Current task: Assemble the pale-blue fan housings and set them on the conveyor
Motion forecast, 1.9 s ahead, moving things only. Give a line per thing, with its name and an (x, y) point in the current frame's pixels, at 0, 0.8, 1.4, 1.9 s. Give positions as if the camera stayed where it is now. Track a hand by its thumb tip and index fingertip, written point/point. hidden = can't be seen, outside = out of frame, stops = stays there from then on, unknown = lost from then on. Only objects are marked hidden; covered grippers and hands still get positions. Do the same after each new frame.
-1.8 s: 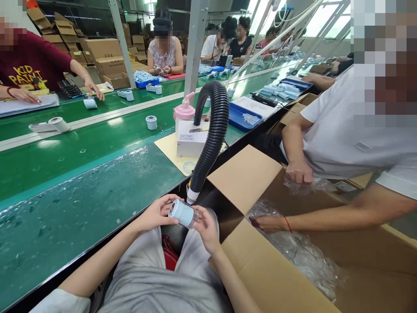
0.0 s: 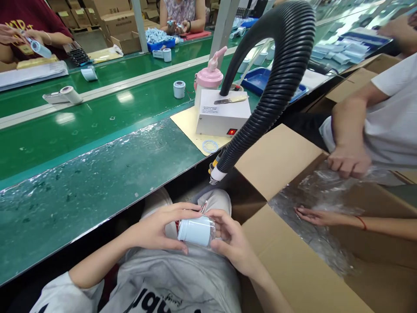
pale-blue fan housing: (195, 230) (192, 235) (212, 195) (210, 209)
clear plastic cover: (210, 231) (207, 236) (215, 202) (216, 216)
left hand: (187, 256)/(203, 215) (185, 261)/(200, 215) (204, 200)/(212, 179) (199, 227)/(207, 196)
right hand: (208, 241)/(203, 217) (209, 219)/(200, 229) (219, 191)/(212, 194) (214, 194)/(204, 212)

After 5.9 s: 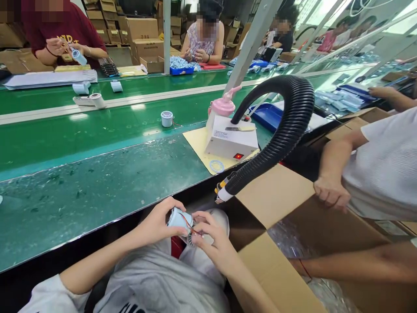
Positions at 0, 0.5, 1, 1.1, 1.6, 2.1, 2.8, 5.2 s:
pale-blue fan housing: (180, 222) (188, 233) (188, 234) (188, 237) (187, 245) (188, 248) (187, 250) (165, 120)
clear plastic cover: (190, 233) (202, 235) (202, 238) (202, 240) (202, 246) (202, 251) (202, 255) hidden
left hand: (190, 233)/(187, 214) (187, 251)/(195, 221) (188, 254)/(194, 218) (186, 261)/(194, 220) (183, 271)/(196, 228) (181, 274)/(196, 231) (181, 275)/(197, 237) (33, 194)/(24, 192)
right hand: (189, 237)/(189, 240) (204, 226)/(208, 241) (197, 254)/(196, 233) (197, 256)/(196, 234) (199, 255)/(195, 234) (204, 239)/(198, 238) (199, 225)/(187, 245) unknown

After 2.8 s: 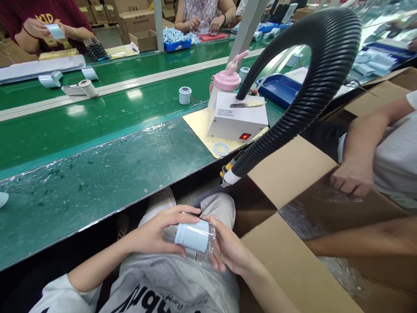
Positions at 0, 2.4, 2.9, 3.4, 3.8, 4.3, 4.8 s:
pale-blue fan housing: (194, 235) (162, 104) stops
pale-blue fan housing: hidden outside outside (163, 195) (188, 221) (184, 212) (186, 222)
clear plastic cover: hidden hidden hidden hidden (208, 204) (210, 213) (208, 218)
left hand: (188, 259)/(202, 223) (34, 191)/(26, 190) (9, 190)/outside (159, 179)/(171, 192) (201, 213)/(198, 214) (196, 189)/(193, 209) (195, 193)/(192, 219)

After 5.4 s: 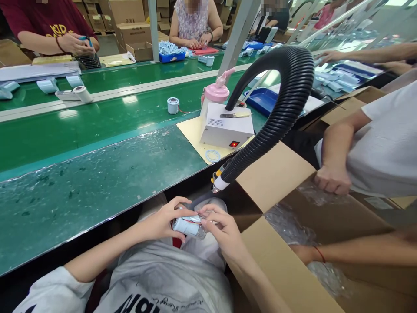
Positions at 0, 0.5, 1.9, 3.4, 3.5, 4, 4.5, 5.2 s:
pale-blue fan housing: (187, 225) (190, 226) (198, 236) (193, 235) (193, 237) (191, 239) (191, 236) (196, 240)
clear plastic cover: (201, 228) (203, 228) (211, 238) (216, 244) (217, 244) (214, 244) (214, 244) (209, 244)
left hand: (190, 245)/(197, 215) (191, 249)/(196, 211) (191, 260)/(207, 220) (187, 258)/(195, 243) (188, 258)/(191, 250) (186, 259)/(193, 246) (185, 263)/(189, 206) (187, 266)/(201, 223)
right hand: (200, 218)/(202, 232) (198, 242)/(196, 222) (210, 241)/(205, 225) (222, 228)/(209, 236) (222, 229)/(209, 236) (218, 229)/(206, 236) (217, 227)/(206, 237) (209, 220)/(197, 235)

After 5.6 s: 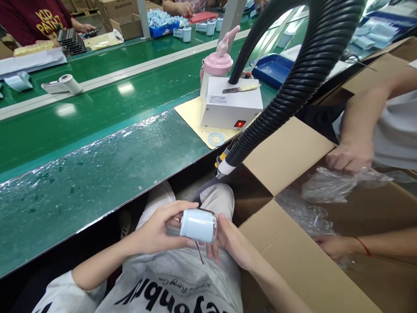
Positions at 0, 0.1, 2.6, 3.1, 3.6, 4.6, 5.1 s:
pale-blue fan housing: (197, 225) (196, 224) (149, 96) stops
pale-blue fan housing: hidden hidden outside (40, 203) (137, 206) (191, 215) (194, 212)
clear plastic cover: hidden hidden hidden hidden (182, 210) (207, 217) (208, 214)
left hand: (194, 247)/(199, 207) (194, 246)/(198, 205) outside (26, 201)/(13, 200) (124, 195)/(131, 202) (197, 237)/(201, 207) (194, 232)/(199, 196)
right hand: (216, 211)/(195, 227) (216, 229)/(199, 211) unknown

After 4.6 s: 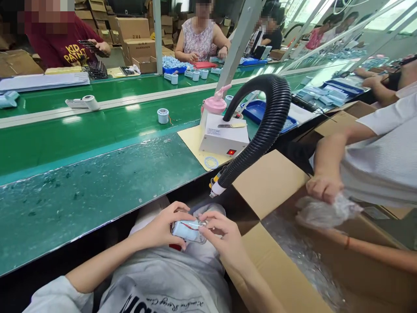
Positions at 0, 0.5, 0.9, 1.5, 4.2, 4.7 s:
pale-blue fan housing: (186, 230) (189, 227) (190, 232) (190, 235) (196, 106) (196, 106)
pale-blue fan housing: hidden hidden hidden hidden (147, 216) (183, 230)
left hand: (190, 253)/(196, 223) (189, 245)/(195, 212) (189, 254)/(200, 214) (186, 255)/(197, 217) (147, 209)/(148, 201) (185, 206)/(189, 223)
right hand: (199, 224)/(202, 237) (198, 241)/(194, 225) (199, 249)/(197, 223) (203, 237)/(198, 222) unknown

